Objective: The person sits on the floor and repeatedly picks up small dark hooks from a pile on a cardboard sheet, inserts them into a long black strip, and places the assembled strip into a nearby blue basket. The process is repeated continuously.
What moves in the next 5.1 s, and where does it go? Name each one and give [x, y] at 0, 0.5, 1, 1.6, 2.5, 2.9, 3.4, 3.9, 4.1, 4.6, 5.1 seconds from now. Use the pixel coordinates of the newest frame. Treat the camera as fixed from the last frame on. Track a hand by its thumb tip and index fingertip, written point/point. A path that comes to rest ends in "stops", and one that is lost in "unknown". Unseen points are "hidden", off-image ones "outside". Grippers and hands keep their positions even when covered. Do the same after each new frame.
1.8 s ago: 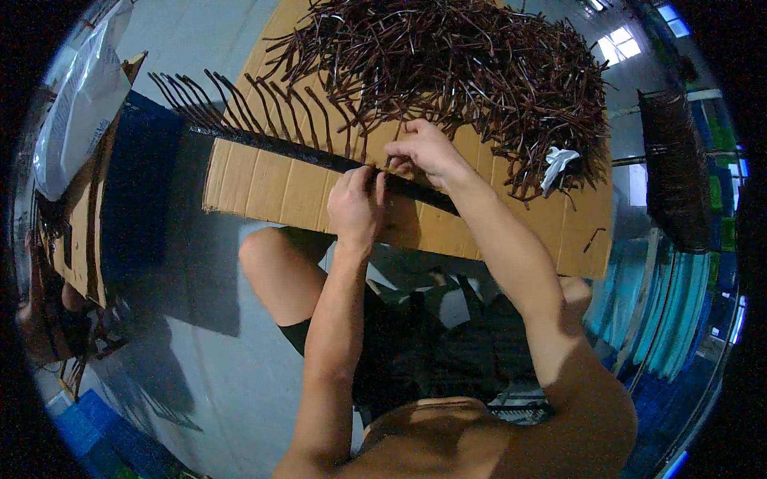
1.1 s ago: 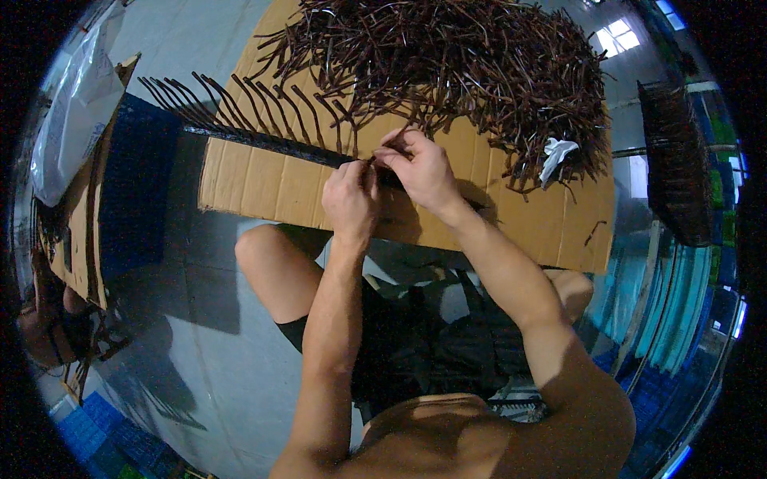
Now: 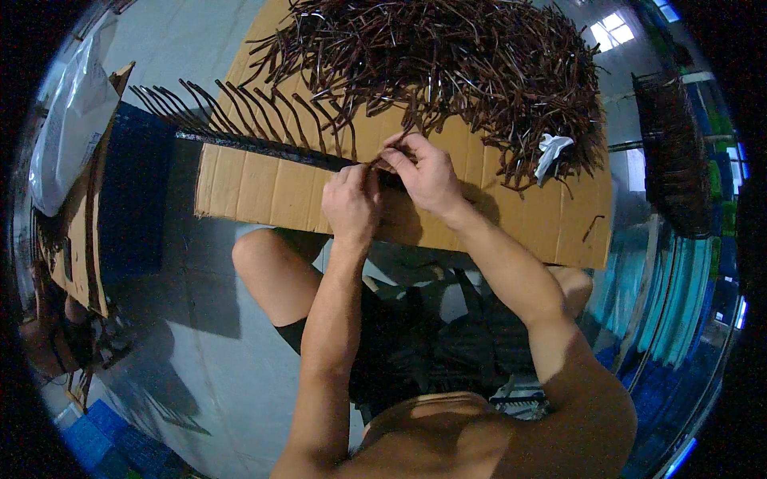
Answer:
long black strip: [318, 158] [310, 160] [312, 158] [311, 159] [311, 159] [311, 158] [308, 159] [304, 159] [301, 160] stops
curved brown hook: [399, 138] [344, 134] [345, 135] [345, 135] [346, 134] [345, 132] hidden hidden hidden hidden hidden
curved brown hook: hidden hidden [395, 124] [381, 127] [367, 136] [367, 134] [363, 137] [359, 139] [357, 138] [346, 136] hidden
curved brown hook: hidden hidden hidden hidden hidden [426, 136] [405, 140] [398, 137] [384, 133] [362, 139] [347, 136]
curved brown hook: hidden hidden hidden hidden hidden hidden hidden hidden hidden [415, 119] [412, 139]
left hand: [371, 172]/[366, 170] [356, 170]/[352, 172] [367, 170]/[357, 168] [366, 170]/[359, 166] [365, 170]/[357, 169] [380, 175]/[370, 173] [379, 179]/[373, 173] [376, 178]/[373, 175] [374, 179]/[368, 173] [370, 174]/[359, 171] [375, 177]/[368, 175]
right hand: [387, 150]/[384, 146] [425, 126]/[409, 118] [414, 125]/[411, 112] [376, 146]/[374, 136] [393, 127]/[396, 121] [394, 152]/[395, 145] [384, 155]/[390, 153] [376, 164]/[383, 161] [371, 165]/[381, 157] [419, 126]/[420, 113] [393, 163]/[393, 156]

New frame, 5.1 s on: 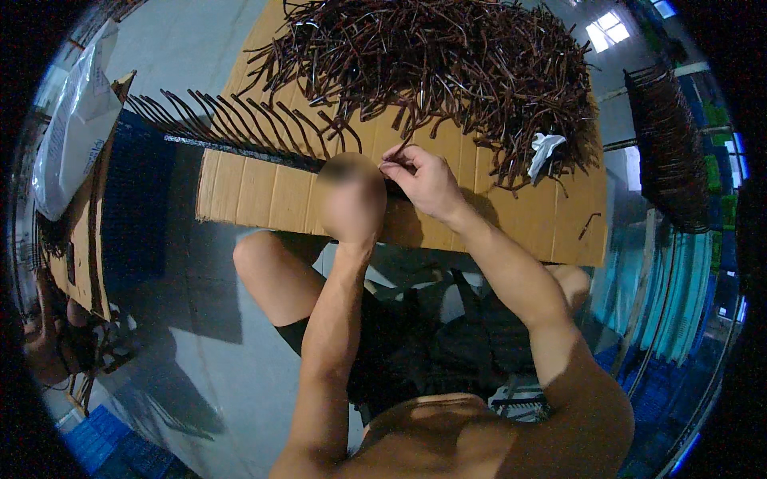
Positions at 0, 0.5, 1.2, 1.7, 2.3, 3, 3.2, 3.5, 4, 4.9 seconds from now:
long black strip: [295, 160] [285, 161] [289, 159] [287, 161] [280, 159] [281, 158] [282, 157] [281, 158] [280, 159] [273, 160]
curved brown hook: [405, 141] [356, 142] [344, 135] [340, 141] hidden hidden hidden hidden hidden hidden
curved brown hook: hidden [394, 127] [403, 136] [386, 149] [362, 143] [364, 142] [365, 141] [361, 143] [362, 141] [352, 146]
curved brown hook: hidden hidden hidden hidden [407, 130] [407, 141] [415, 141] [404, 143] [412, 141] [370, 147]
right hand: [387, 165]/[387, 159] [389, 132]/[397, 120] [382, 166]/[384, 161] [379, 175]/[382, 170] [397, 148]/[399, 143] [382, 170]/[383, 166] [385, 171]/[384, 166] [383, 174]/[384, 168] [384, 171]/[383, 165] [424, 143]/[422, 136]

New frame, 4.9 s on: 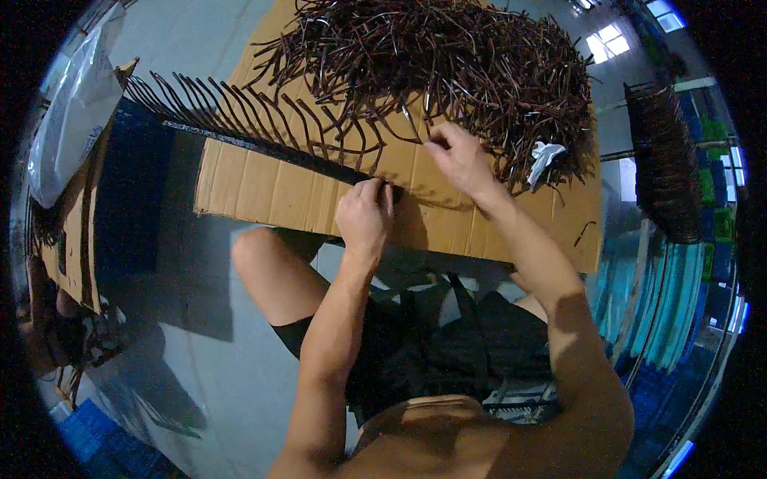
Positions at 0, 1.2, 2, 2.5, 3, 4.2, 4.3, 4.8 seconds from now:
long black strip: [280, 152] [269, 153] [273, 150] [302, 158] [614, 244] hidden hidden hidden
curved brown hook: [380, 146] [362, 153] [365, 150] hidden hidden hidden hidden hidden
curved brown hook: hidden [391, 129] [425, 151] [404, 156] hidden hidden hidden hidden
left hand: [387, 183]/[380, 181] [375, 189]/[366, 185] [378, 191]/[372, 186] [420, 203]/[409, 201] [460, 228]/[439, 208] [611, 189]/[605, 174] [597, 203]/[592, 191] [544, 244]/[540, 235]
right hand: [432, 146]/[431, 139] [386, 158]/[389, 150] [394, 177]/[394, 170] [404, 198]/[394, 188] [638, 263]/[636, 255] [645, 302]/[641, 305] [637, 366]/[634, 369] [594, 432]/[603, 434]

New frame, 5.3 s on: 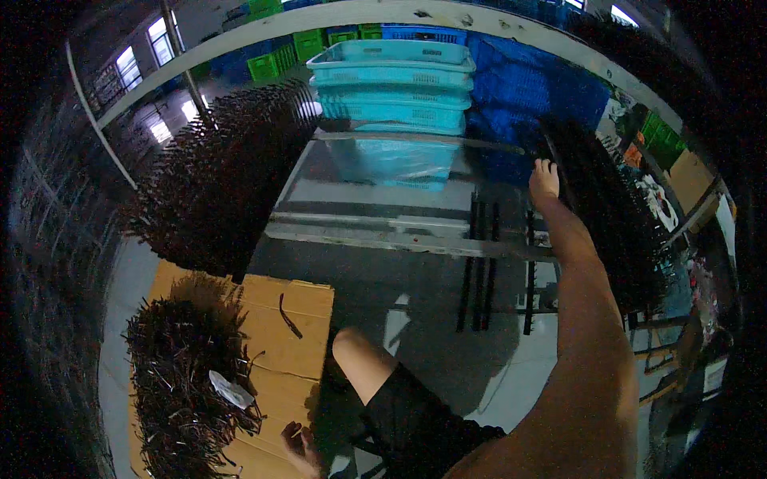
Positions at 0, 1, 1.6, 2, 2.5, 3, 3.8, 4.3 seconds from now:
long black strip: hidden [528, 190] [502, 197] [504, 196] [279, 457] [282, 460] [279, 467] [278, 468]
left hand: [295, 433]/[288, 426] [316, 439]/[316, 436] [325, 445]/[323, 441] [330, 442]/[333, 439] outside outside outside outside
right hand: [535, 180]/[537, 169] [503, 159]/[504, 160] [486, 165]/[485, 153] [478, 161]/[479, 135] [351, 419]/[324, 436] [299, 465]/[291, 472] [240, 428]/[250, 424] [228, 461]/[231, 457]

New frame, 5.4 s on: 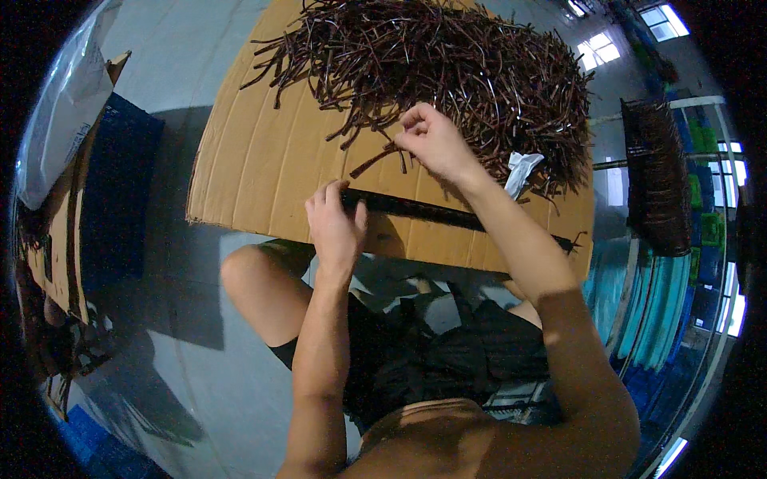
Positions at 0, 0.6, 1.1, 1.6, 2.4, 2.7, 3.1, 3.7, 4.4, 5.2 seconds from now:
long black strip: [455, 218] [432, 208] [446, 210] [444, 208] [447, 209] [450, 210] [447, 211] [438, 210] [432, 215] [424, 212]
curved brown hook: [374, 159] [367, 138] [361, 146] [326, 145] [329, 140] [328, 140] [323, 140] [316, 137] [306, 126] [294, 133]
curved brown hook: hidden hidden hidden hidden [377, 148] [378, 144] [368, 144] [340, 142] [330, 130] [318, 135]
curved brown hook: hidden hidden hidden hidden hidden hidden hidden hidden [365, 137] [332, 143]
left hand: [357, 202]/[342, 183] [329, 181]/[320, 180] [331, 180]/[325, 183] [328, 184]/[323, 180] [348, 180]/[343, 181] [349, 180]/[343, 179] [347, 178]/[343, 180] [336, 180]/[331, 176] [341, 175]/[334, 172] [334, 182]/[328, 183]
right hand: [395, 138]/[401, 130] [391, 159]/[393, 156] [338, 165]/[338, 158] [328, 174]/[331, 164] [355, 162]/[362, 158] [353, 162]/[358, 158] [345, 166]/[352, 161] [372, 147]/[368, 130] [352, 153]/[351, 151] [359, 126]/[363, 133]

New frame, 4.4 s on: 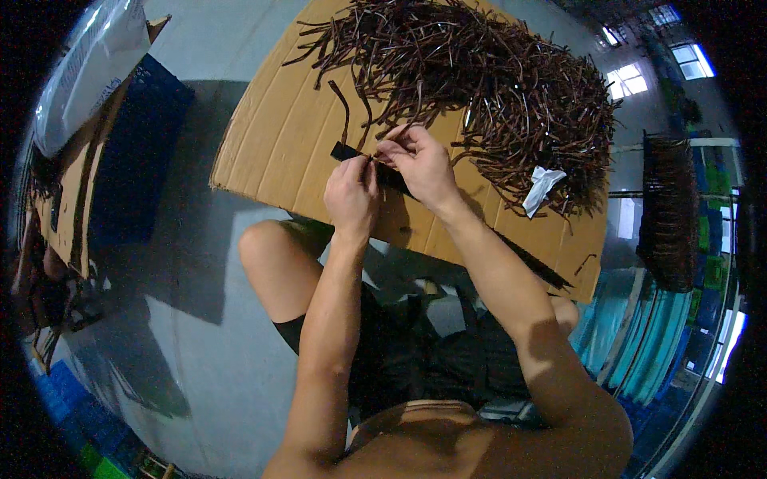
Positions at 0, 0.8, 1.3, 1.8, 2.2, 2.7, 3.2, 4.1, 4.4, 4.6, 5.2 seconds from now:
long black strip: [455, 214] [448, 210] [446, 208] [448, 210] [436, 206] [436, 203] [444, 207] [431, 200] [436, 204] [437, 206] [427, 199]
curved brown hook: [345, 110] [332, 115] [336, 112] [330, 115] [306, 113] [309, 107] [299, 108] [304, 100] [307, 98] [304, 99] [288, 98]
curved brown hook: [368, 117] [354, 121] [360, 118] [353, 121] [329, 119] [332, 112] [321, 114] [325, 105] [327, 103] [325, 104] [307, 104]
curved brown hook: [401, 129] [367, 130] [373, 126] [367, 129] [342, 124] [345, 119] [333, 120] [336, 112] [340, 111] [338, 111] [319, 109]
curved brown hook: hidden [391, 126] [412, 130] [413, 135] [364, 131] [368, 126] [355, 124] [358, 118] [360, 117] [358, 117] [340, 116]
curved brown hook: hidden hidden hidden hidden [371, 136] [406, 125] [381, 138] [378, 132] [382, 130] [380, 130] [359, 127]
curved brown hook: hidden hidden hidden hidden hidden hidden hidden [444, 125] [425, 136] [428, 141] [378, 138]
left hand: [372, 162]/[365, 159] [364, 168]/[358, 169] [381, 170]/[374, 167] [379, 171]/[374, 173] [362, 169]/[355, 170] [379, 170]/[372, 168] [374, 171]/[369, 168] [389, 173]/[380, 168] [389, 172]/[382, 168] [388, 173]/[383, 172] [377, 170]/[370, 175]
right hand: [386, 143]/[386, 141] [395, 119]/[397, 127] [402, 143]/[410, 131] [390, 154]/[392, 150] [379, 134]/[374, 135] [401, 145]/[403, 139] [380, 166]/[380, 158] [448, 124]/[449, 115] [408, 152]/[405, 145] [403, 162]/[403, 154] [435, 107]/[440, 104]

